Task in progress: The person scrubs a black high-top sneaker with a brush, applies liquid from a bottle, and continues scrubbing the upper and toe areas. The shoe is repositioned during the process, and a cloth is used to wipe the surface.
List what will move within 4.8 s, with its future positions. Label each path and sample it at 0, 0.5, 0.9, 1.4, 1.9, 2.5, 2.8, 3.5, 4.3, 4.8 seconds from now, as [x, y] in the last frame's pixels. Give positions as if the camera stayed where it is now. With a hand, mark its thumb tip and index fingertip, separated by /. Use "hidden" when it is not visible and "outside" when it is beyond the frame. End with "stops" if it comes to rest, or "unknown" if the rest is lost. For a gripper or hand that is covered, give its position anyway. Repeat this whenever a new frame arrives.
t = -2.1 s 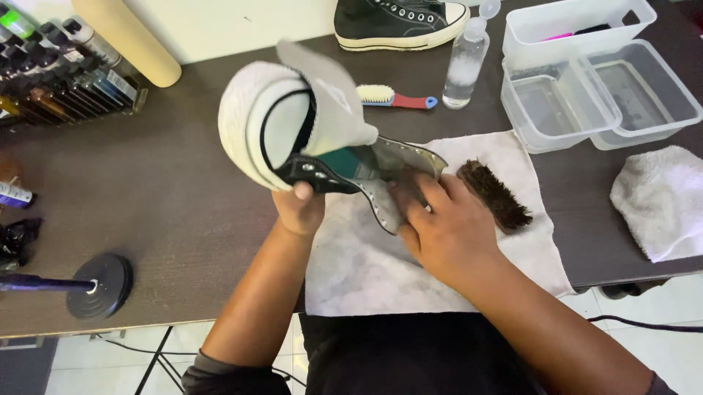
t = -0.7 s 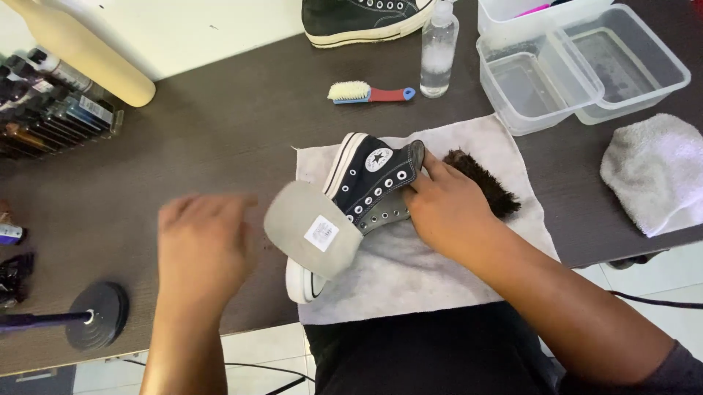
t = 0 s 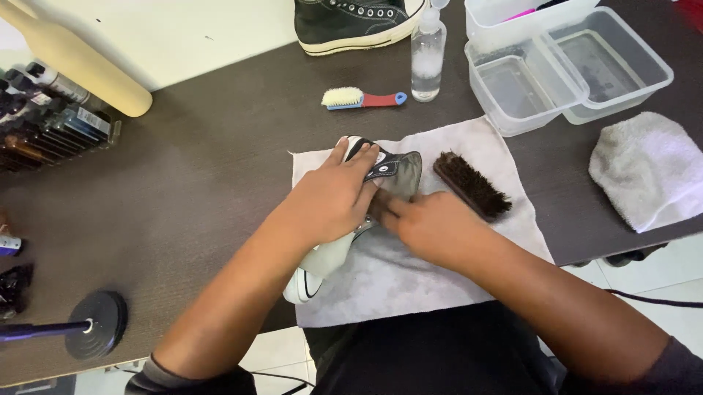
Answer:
black high-top sneaker: [349, 214] [352, 215] [358, 216] [362, 214] [360, 211] [360, 209] [365, 203] stops
clear flip-top bottle: [427, 58] [427, 58] [427, 58] [427, 58] [427, 58] [427, 58] [427, 58] [427, 58] [443, 39] [573, 20]
left hand: [373, 186]/[375, 153] [375, 177]/[376, 154] [381, 172]/[381, 152] [385, 172]/[383, 148] [386, 175]/[383, 149] [389, 169]/[383, 145] [386, 171]/[381, 146] [390, 178]/[384, 149] stops
right hand: [401, 225]/[393, 224] [400, 235]/[404, 222] [409, 222]/[418, 225] [383, 223]/[382, 221] [406, 237]/[392, 215] [390, 234]/[394, 198] [406, 223]/[421, 211] [418, 64]/[452, 39] [429, 67]/[453, 22] [555, 33]/outside

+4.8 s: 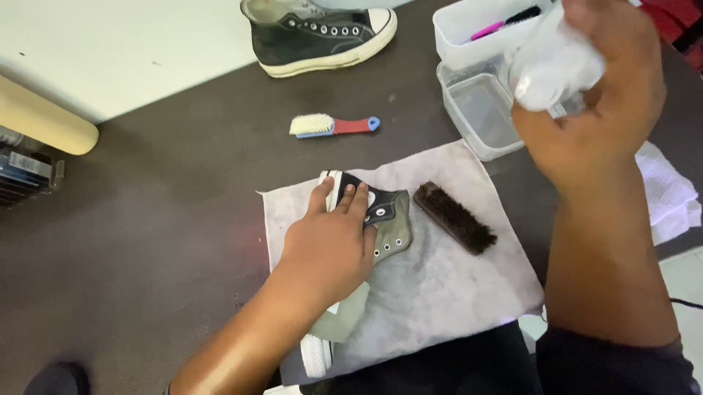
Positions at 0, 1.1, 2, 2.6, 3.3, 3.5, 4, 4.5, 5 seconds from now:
clear flip-top bottle: [555, 64] [484, 116] [505, 110] [506, 110] [503, 98] [498, 98] [470, 117] [416, 113] [414, 112]
right hand: [538, 78]/[575, 11] [469, 140]/[471, 122] [479, 140]/[492, 124] [472, 152]/[491, 126] [498, 124]/[480, 114] [473, 119]/[481, 107] [451, 137]/[464, 103] [403, 129]/[422, 89] [405, 130]/[441, 82]

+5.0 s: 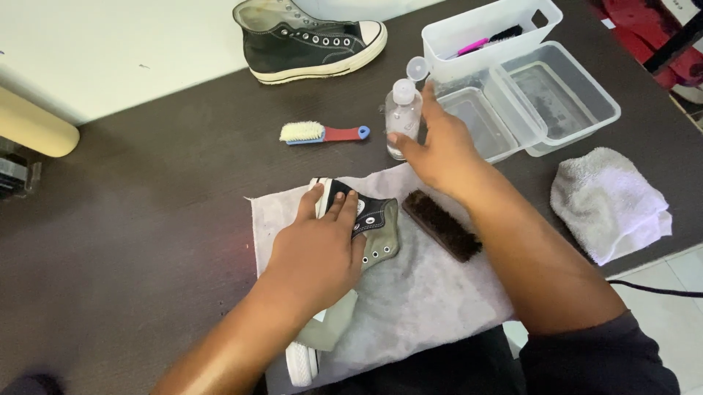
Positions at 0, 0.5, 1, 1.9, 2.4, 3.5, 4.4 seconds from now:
black high-top sneaker: [338, 262] [337, 263] [338, 264] [337, 266] [335, 267] [336, 265] [345, 247]
wooden brush with dark bristles: [442, 226] [435, 222] [474, 202] [479, 104] [472, 118] [509, 54] [500, 81]
right hand: [395, 138]/[429, 93] [431, 229]/[466, 204] [488, 228]/[484, 193] [490, 118]/[499, 106] [480, 137]/[495, 110] [505, 93]/[524, 45] [493, 119]/[524, 69]

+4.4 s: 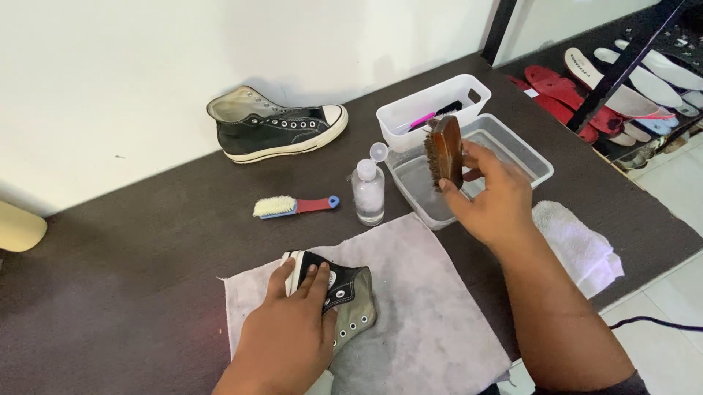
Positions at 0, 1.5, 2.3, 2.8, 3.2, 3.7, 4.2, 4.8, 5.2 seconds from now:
right hand: [445, 186]/[462, 144] [441, 181]/[461, 139] [447, 174]/[470, 132] [446, 174]/[474, 126] stops

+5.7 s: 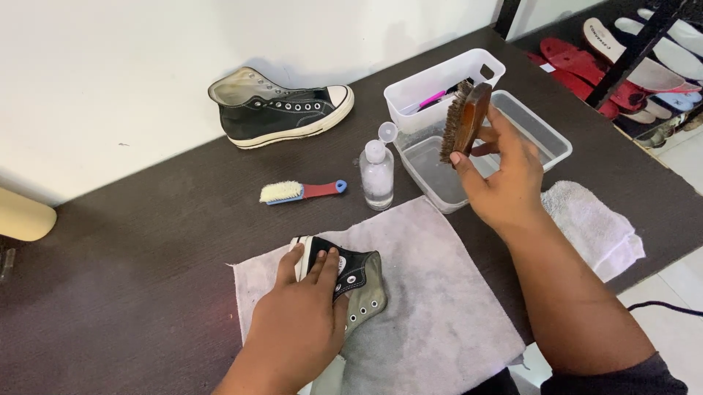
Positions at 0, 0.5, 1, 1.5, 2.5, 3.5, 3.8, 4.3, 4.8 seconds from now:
right hand: [454, 155]/[485, 104] [454, 157]/[486, 107] [454, 156]/[484, 105] [453, 158]/[486, 108] [453, 157]/[479, 117] [459, 158]/[492, 118] [459, 159]/[488, 116] stops

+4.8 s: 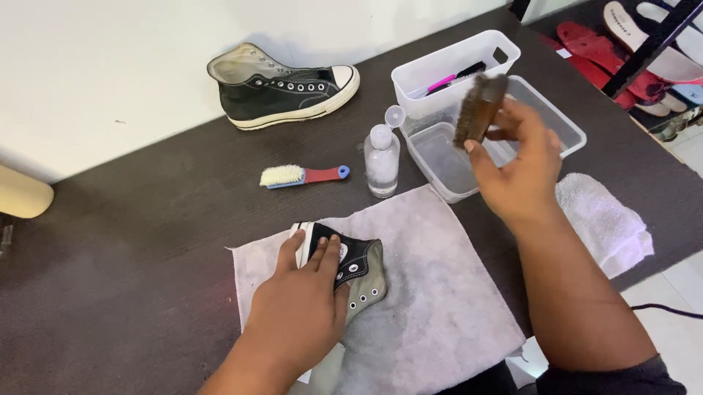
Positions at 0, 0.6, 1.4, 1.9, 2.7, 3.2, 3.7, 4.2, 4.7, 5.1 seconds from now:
black high-top sneaker: [331, 297] [331, 299] [332, 300] [331, 300] [330, 302] [331, 303] [317, 312] [319, 318] stops
wooden brush with dark bristles: [480, 111] [507, 105] [478, 113] [502, 109] [478, 115] [503, 109] [420, 262] [384, 276] [381, 283] [379, 284]
right hand: [471, 144]/[500, 102] [485, 137]/[532, 102] [467, 147]/[492, 113] [483, 137]/[526, 109] [469, 146]/[491, 115] [486, 134]/[524, 108] [430, 265]/[429, 227] [396, 294]/[377, 286] [390, 309]/[374, 302] [390, 305]/[377, 299]

